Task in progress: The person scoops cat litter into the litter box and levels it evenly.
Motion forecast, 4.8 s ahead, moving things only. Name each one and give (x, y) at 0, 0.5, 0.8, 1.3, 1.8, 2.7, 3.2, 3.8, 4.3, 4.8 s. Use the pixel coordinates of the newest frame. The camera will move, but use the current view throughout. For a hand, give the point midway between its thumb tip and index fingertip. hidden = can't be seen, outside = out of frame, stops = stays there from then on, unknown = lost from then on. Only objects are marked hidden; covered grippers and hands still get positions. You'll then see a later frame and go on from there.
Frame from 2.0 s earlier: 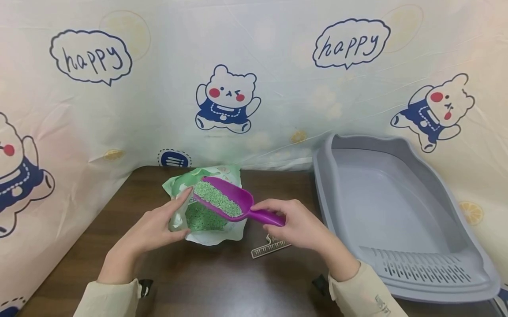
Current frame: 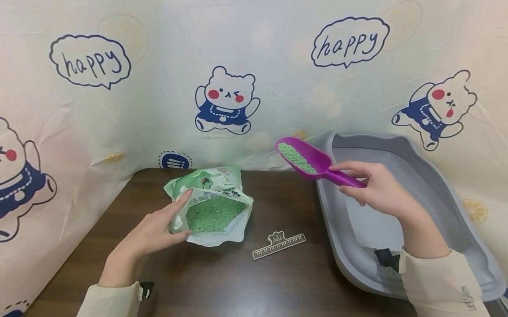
purple plastic scoop: (313, 163) (340, 164) (359, 166) (377, 172) (385, 175) (388, 191) (389, 196) (390, 200) stops
right hand: (327, 180) (354, 180) (372, 183) (388, 186) (395, 188) (397, 197) (396, 201) (398, 202) (398, 205) (401, 206)

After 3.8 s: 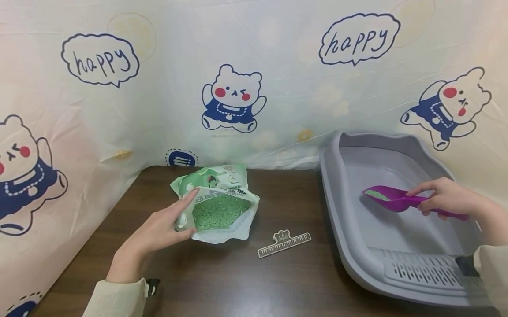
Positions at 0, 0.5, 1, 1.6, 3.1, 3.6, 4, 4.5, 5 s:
purple plastic scoop: (398, 200) (396, 202) (398, 203) (399, 204) (407, 198) (408, 192) (390, 196) (356, 192) (320, 193)
right hand: (406, 202) (406, 205) (409, 207) (410, 208) (426, 208) (433, 209) (414, 213) (378, 206) (341, 207)

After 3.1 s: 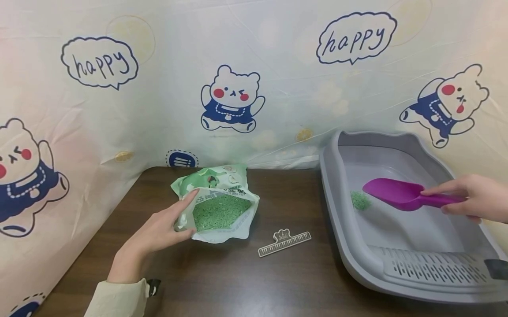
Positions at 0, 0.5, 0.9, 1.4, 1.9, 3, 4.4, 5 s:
purple plastic scoop: (406, 195) (407, 190) (389, 194) (354, 190) (318, 192) (267, 216) (250, 221) (247, 220)
right hand: (425, 205) (432, 206) (413, 211) (377, 204) (339, 206) (284, 223) (259, 228) (255, 228)

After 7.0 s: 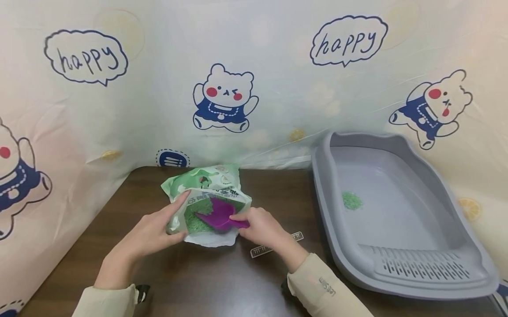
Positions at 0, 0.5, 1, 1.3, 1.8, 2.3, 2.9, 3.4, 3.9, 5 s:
purple plastic scoop: (223, 217) (220, 215) (224, 219) (224, 220) (225, 217) (225, 217) (228, 213) (228, 212) (235, 203) (265, 174)
right hand: (227, 225) (226, 222) (232, 228) (234, 230) (236, 229) (241, 230) (244, 226) (246, 225) (252, 217) (283, 192)

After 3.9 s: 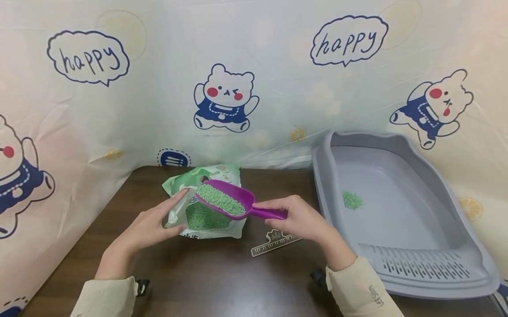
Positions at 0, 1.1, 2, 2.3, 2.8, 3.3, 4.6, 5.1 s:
purple plastic scoop: (235, 203) (265, 174) (312, 163) (329, 166) (359, 174) (385, 183) (392, 196) (394, 197)
right hand: (252, 216) (283, 191) (329, 181) (346, 185) (377, 192) (402, 202) (409, 210) (411, 209)

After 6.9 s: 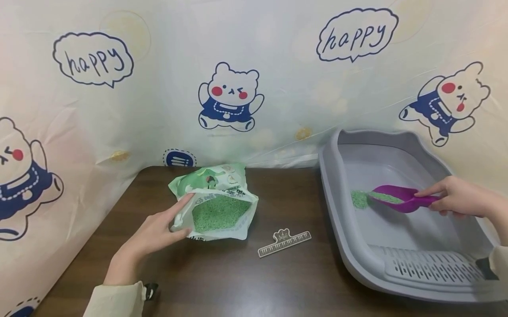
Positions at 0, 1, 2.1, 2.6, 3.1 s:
purple plastic scoop: (406, 200) (415, 206) (420, 206) (412, 199) hidden
right hand: (416, 205) (428, 209) (442, 211) (434, 210) unknown

